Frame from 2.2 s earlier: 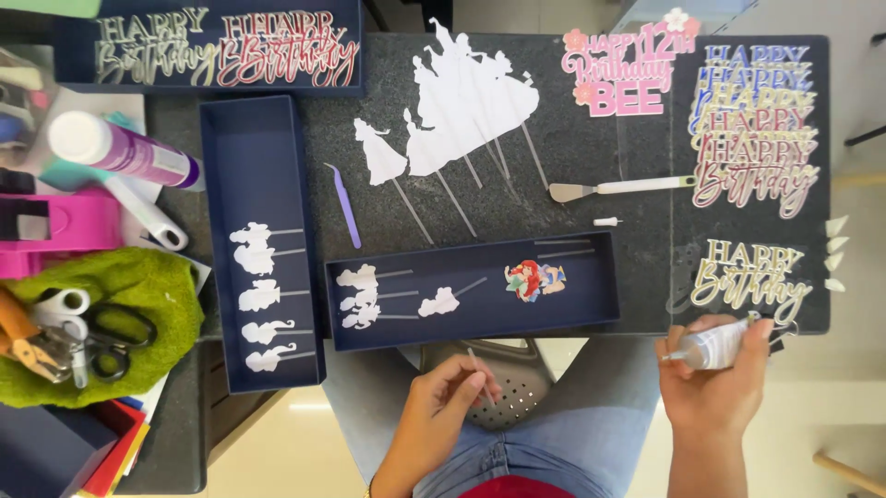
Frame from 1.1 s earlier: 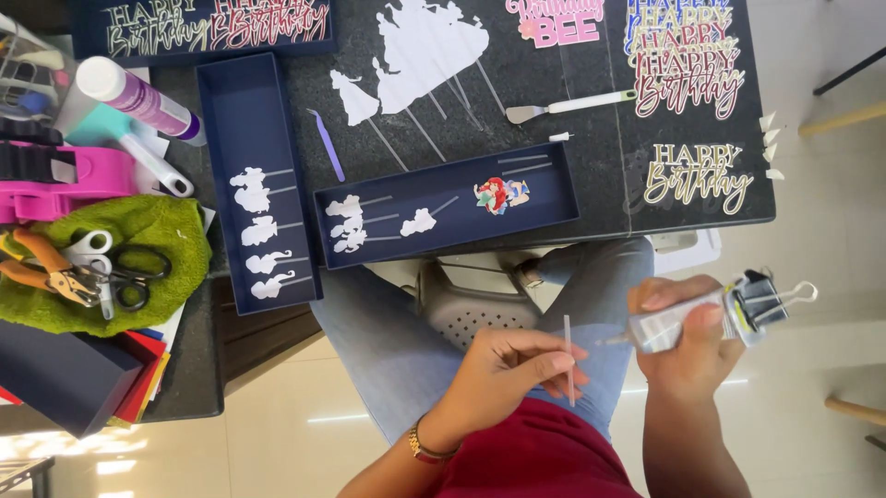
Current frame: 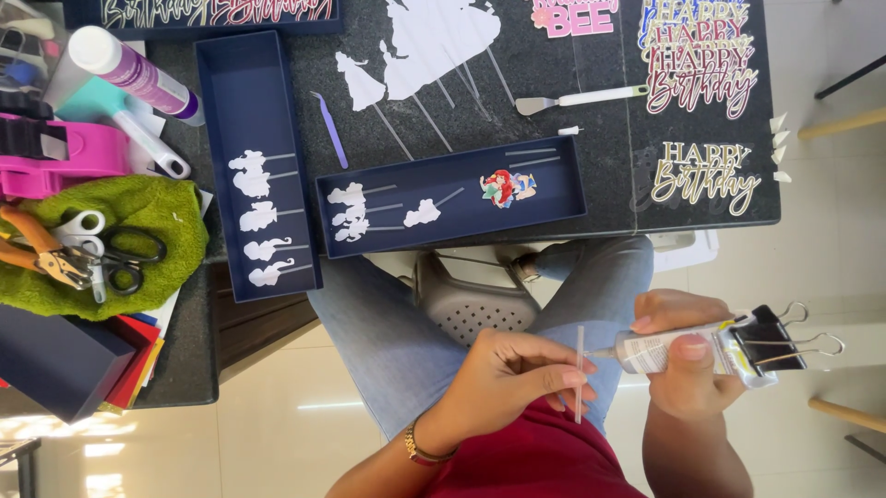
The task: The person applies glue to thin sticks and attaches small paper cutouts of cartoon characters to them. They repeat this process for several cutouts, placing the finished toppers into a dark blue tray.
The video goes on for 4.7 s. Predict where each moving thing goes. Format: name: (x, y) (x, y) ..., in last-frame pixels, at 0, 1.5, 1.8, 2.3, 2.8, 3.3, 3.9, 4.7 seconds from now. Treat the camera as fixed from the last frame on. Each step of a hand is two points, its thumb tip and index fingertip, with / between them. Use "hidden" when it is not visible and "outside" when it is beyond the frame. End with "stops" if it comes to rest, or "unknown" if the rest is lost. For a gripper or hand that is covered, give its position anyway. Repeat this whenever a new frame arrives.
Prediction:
glue tube with binder clip: (688, 349) (687, 342) (688, 348) (680, 339) (626, 210) (617, 189) stops
thin clear plastic stick: (579, 373) (578, 375) (577, 374) (575, 372) (520, 340) (504, 302) (558, 285) (622, 265)
left hand: (583, 375)/(594, 376) (582, 377)/(593, 379) (581, 376)/(593, 379) (578, 374)/(591, 374) (524, 341)/(536, 340) (506, 299)/(515, 300) (517, 207)/(497, 169) (502, 177)/(507, 167)
right hand: (687, 338)/(640, 331) (682, 327)/(644, 321) (684, 333)/(644, 323) (657, 356)/(646, 305) (642, 232)/(621, 184) (658, 215)/(620, 172) (585, 286)/(572, 282) (622, 278)/(608, 273)

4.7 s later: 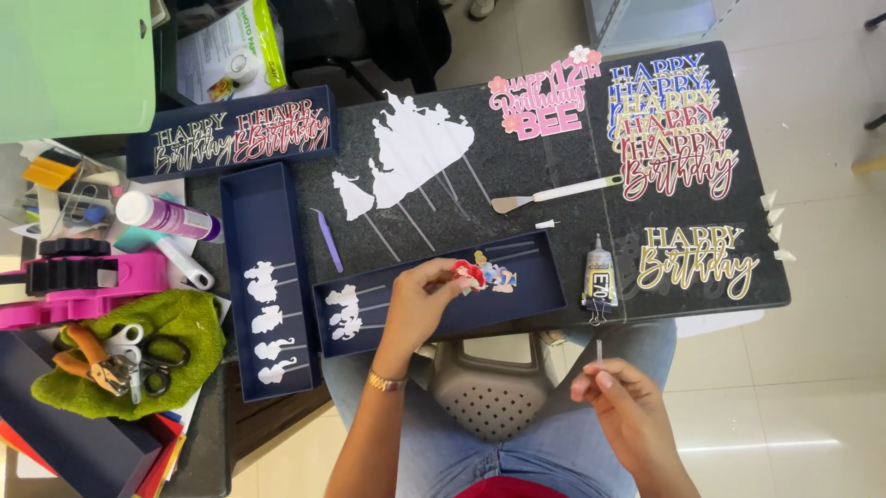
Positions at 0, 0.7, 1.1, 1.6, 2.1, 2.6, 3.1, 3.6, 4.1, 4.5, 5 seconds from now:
thin clear plastic stick: (599, 362) (582, 351) (561, 380) (526, 429) (493, 430) (491, 429) (490, 429) (542, 388) (523, 390) (530, 393) (492, 397)
red-haired mermaid paper cutout: (468, 275) (500, 364) (481, 369) (448, 399) (445, 421) (456, 415) (456, 414) (538, 351) (503, 365) (516, 370) (468, 380)
left hand: (469, 282)/(474, 272) (489, 368)/(484, 339) (487, 393)/(493, 336) (426, 425)/(479, 363) (420, 456)/(485, 383) (417, 460)/(488, 386) (419, 457)/(489, 383) (438, 395)/(452, 339) (468, 394)/(470, 378) (431, 412)/(437, 365) (444, 403)/(472, 356)
right hand: (600, 377)/(586, 371) (573, 370)/(562, 369) (531, 420)/(519, 411) (529, 447)/(525, 427) (498, 440)/(496, 429) (499, 437)/(494, 431) (494, 434)/(490, 426) (548, 401)/(525, 395) (533, 406)/(511, 398) (525, 416)/(517, 396) (501, 405)/(500, 399)

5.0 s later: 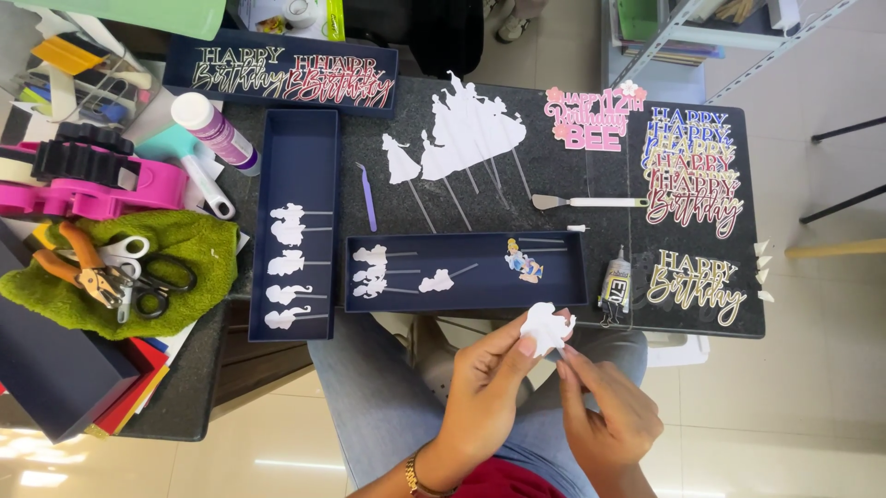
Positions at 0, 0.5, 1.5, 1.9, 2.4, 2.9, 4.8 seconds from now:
thin clear plastic stick: (559, 351) (560, 352) (554, 347) (566, 354) (579, 363) (565, 353) (303, 182)
red-haired mermaid paper cutout: (545, 329) (546, 329) (538, 326) (554, 334) (591, 318) (558, 329) (278, 187)
left hand: (535, 341)/(553, 308) (534, 341)/(552, 308) (524, 340)/(540, 304) (493, 346)/(527, 301) (553, 406)/(561, 341) (512, 371)/(529, 309) unknown
right hand: (565, 360)/(569, 352) (561, 359)/(566, 351) (555, 353)/(561, 351) (563, 359)/(565, 354) (585, 355)/(570, 369) (567, 371)/(564, 362) (319, 185)/(321, 184)

